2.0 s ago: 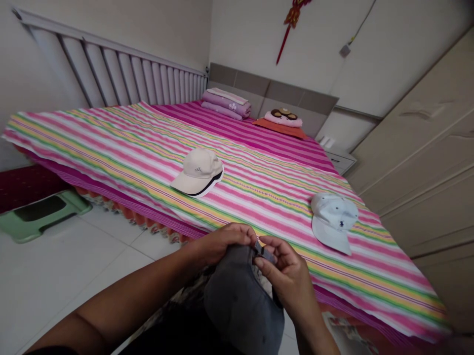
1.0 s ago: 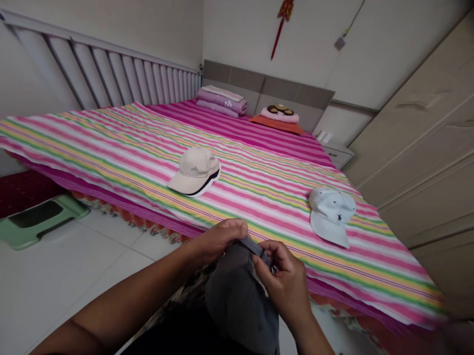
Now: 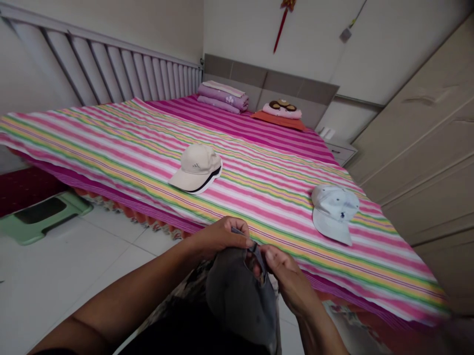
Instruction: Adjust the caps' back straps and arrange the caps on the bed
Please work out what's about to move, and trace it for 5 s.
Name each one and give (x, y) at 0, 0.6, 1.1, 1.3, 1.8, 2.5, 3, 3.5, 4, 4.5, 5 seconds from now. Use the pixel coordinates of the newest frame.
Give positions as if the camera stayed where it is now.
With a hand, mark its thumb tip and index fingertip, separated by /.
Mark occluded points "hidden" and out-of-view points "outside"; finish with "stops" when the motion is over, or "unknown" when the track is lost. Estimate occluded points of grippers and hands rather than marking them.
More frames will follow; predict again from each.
left hand: (254, 243)/(247, 242) (253, 250)/(246, 247) (251, 253)/(245, 248) (251, 254)/(244, 248) (251, 251)/(244, 244) (258, 260)/(259, 240) (250, 255)/(268, 237) (256, 253)/(263, 239) (257, 251)/(262, 243) (255, 251)/(258, 249) (255, 247)/(256, 248)
right hand: (263, 251)/(256, 257) (271, 248)/(269, 261) (271, 249)/(274, 260) (274, 244)/(273, 257) (280, 243)/(271, 258) (256, 262)/(254, 247) (263, 255)/(262, 251) (273, 247)/(266, 251) (266, 248)/(270, 254) (264, 247)/(268, 252) (261, 251)/(268, 255)

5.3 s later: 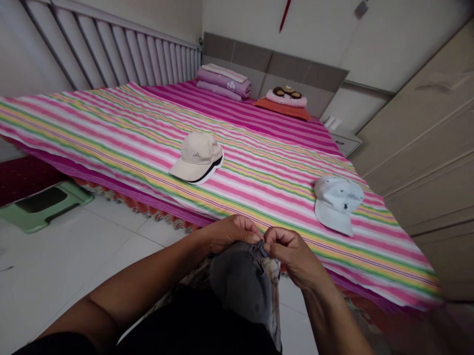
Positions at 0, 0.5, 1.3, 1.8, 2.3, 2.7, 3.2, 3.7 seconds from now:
gray cap with white lettering: (241, 281) (241, 280) (238, 279) (238, 281) (239, 284) (238, 284) (239, 283) (243, 271)
left hand: (261, 240)/(262, 241) (258, 238)/(259, 235) (255, 237)/(252, 230) (255, 236)/(249, 235) (249, 230)/(240, 229) (261, 240)/(254, 249) (259, 241)/(257, 244) (256, 224)/(253, 228)
right hand: (263, 245)/(270, 249) (270, 231)/(266, 239) (256, 245)/(255, 239) (256, 247)/(258, 245) (254, 252)/(252, 247) (259, 247)/(263, 255) (261, 244)/(265, 252) (273, 254)/(255, 256)

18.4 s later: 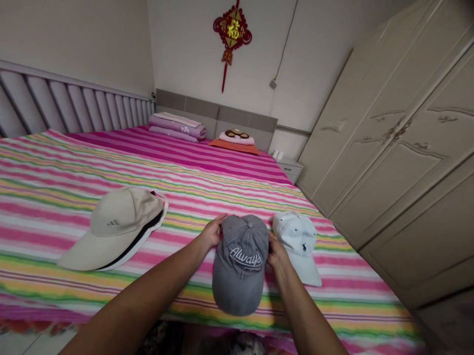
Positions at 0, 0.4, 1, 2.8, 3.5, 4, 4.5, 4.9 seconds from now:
gray cap with white lettering: (241, 262) (249, 241) (248, 238) (252, 240) (254, 237) stops
left hand: (228, 219)/(229, 214) (238, 205)/(240, 203) (229, 217)/(227, 221) (257, 211)/(260, 213) (262, 207)/(263, 213) (250, 217)/(253, 217) (126, 255)/(136, 247) (85, 248)/(76, 238)
right hand: (260, 228)/(255, 228) (263, 209)/(259, 210) (272, 242)/(271, 242) (268, 262)/(270, 264) (267, 259)/(270, 262) unknown

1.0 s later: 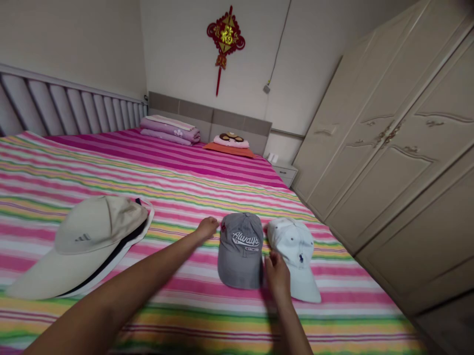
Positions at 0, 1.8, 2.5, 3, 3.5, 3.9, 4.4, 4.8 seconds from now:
beige Adidas cap: (85, 242) (85, 242) (85, 242) (85, 242) (85, 242) (85, 242) (80, 243) (71, 238)
left hand: (221, 226)/(218, 230) (251, 219)/(253, 220) (256, 214)/(257, 220) (243, 226)/(246, 225) (97, 277)/(111, 265) (46, 269)/(38, 257) (25, 282)/(31, 286) (23, 262)/(34, 251)
right hand: (267, 253)/(266, 253) (262, 277)/(265, 278) (262, 273)/(265, 276) unknown

